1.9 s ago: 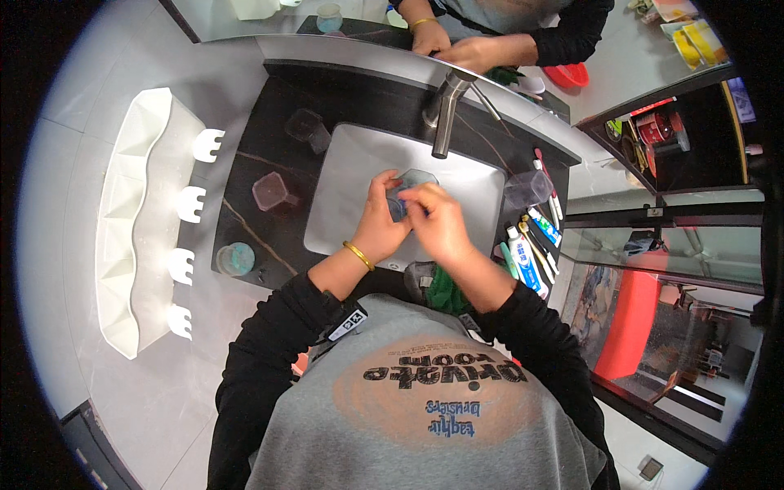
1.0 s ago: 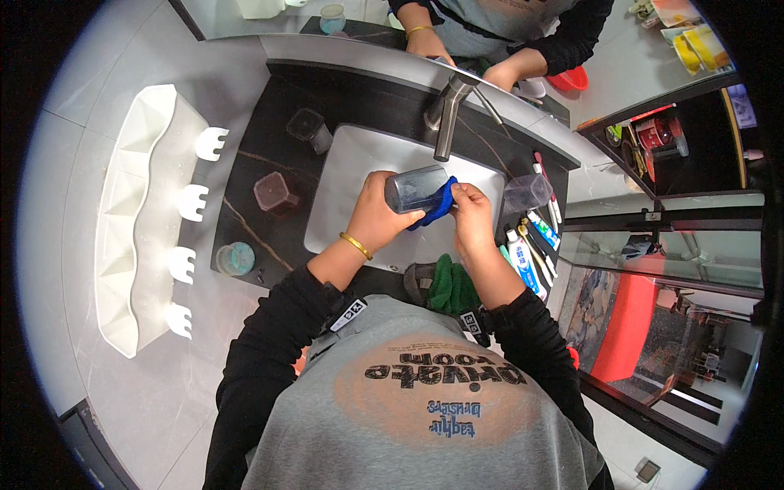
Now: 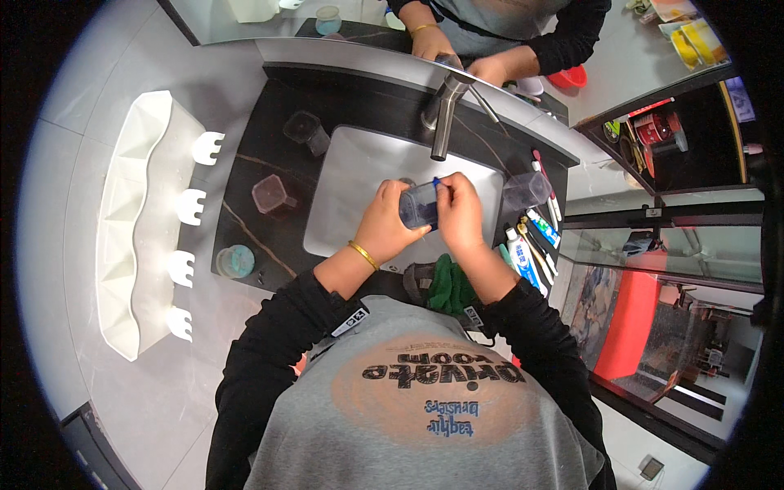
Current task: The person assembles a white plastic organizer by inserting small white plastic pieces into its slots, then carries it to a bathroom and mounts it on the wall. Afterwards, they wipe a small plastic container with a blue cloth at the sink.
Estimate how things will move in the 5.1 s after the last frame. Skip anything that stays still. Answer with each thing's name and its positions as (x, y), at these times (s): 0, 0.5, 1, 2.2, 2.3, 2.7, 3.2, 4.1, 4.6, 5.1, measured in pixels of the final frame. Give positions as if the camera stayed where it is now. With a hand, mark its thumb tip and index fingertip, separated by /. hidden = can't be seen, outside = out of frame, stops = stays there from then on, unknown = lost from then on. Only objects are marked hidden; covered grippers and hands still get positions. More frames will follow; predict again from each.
clear blue-gray plastic cup: (420, 205) (427, 213) (412, 194) (425, 201) (429, 204) (413, 189) (418, 194) (424, 204) (417, 195) (421, 195)
left hand: (421, 222)/(401, 186) (416, 238)/(417, 193) (413, 211)/(387, 180) (425, 232)/(413, 179) (440, 230)/(423, 174) (416, 214)/(385, 168) (429, 214)/(408, 178) (418, 225)/(420, 184) (418, 212)/(389, 183) (421, 219)/(401, 182)
right hand: (437, 185)/(441, 184) (450, 185)/(451, 185) (448, 190)/(454, 191) (457, 185)/(453, 188) (459, 188)/(450, 194) (474, 188)/(466, 195) (430, 191)/(435, 196) (449, 180)/(447, 188) (460, 191)/(448, 202) (447, 192)/(450, 194)

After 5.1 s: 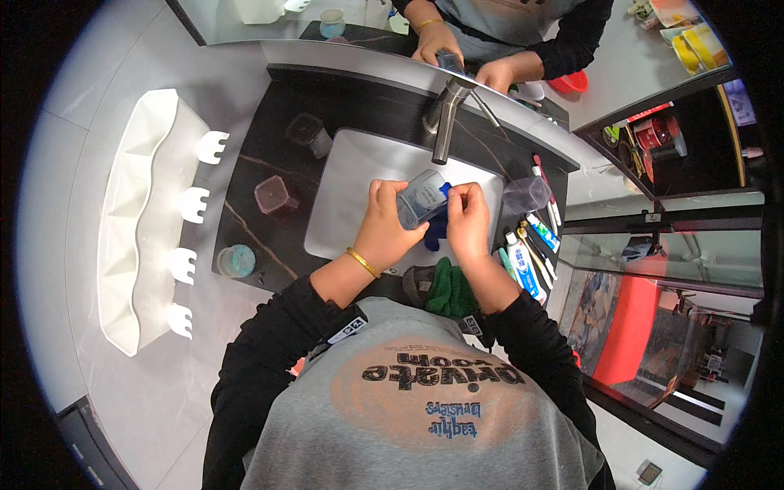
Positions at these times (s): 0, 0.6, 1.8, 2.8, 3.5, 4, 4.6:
clear blue-gray plastic cup: (421, 198) (422, 210) (418, 220) (591, 352) (643, 328) (669, 305) (681, 292)
blue cloth: (439, 220) (438, 220) (434, 211) (581, 335) hidden hidden hidden
left hand: (421, 222)/(402, 185) (412, 233)/(409, 187) (414, 242)/(407, 184) (603, 337)/(599, 334) (652, 310)/(646, 325) (673, 296)/(669, 307) (683, 291)/(678, 296)
right hand: (447, 195)/(450, 198) (434, 191)/(437, 193) (430, 206)/(429, 200) (564, 415)/(566, 406) (631, 373)/(631, 369) (646, 349)/(643, 347) (639, 355)/(628, 357)

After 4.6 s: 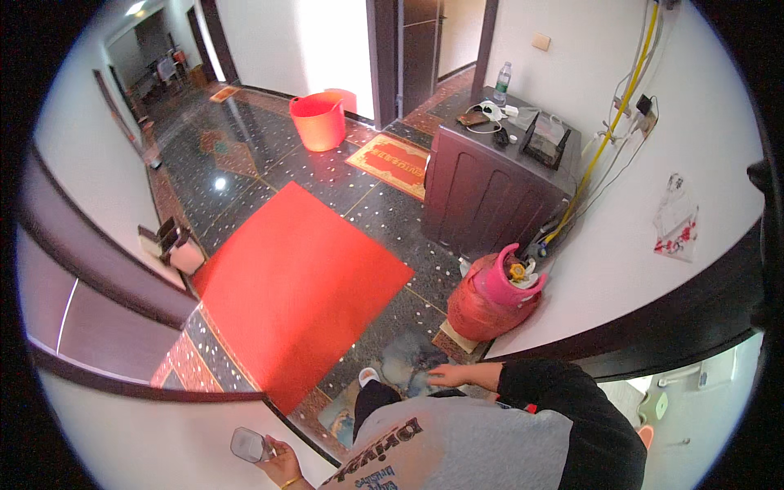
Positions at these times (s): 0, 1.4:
clear blue-gray plastic cup: (251, 446) (303, 122)
left hand: (246, 449)/(257, 437) (295, 121)/(307, 125)
right hand: (422, 386)/(425, 374) (411, 194)/(422, 199)

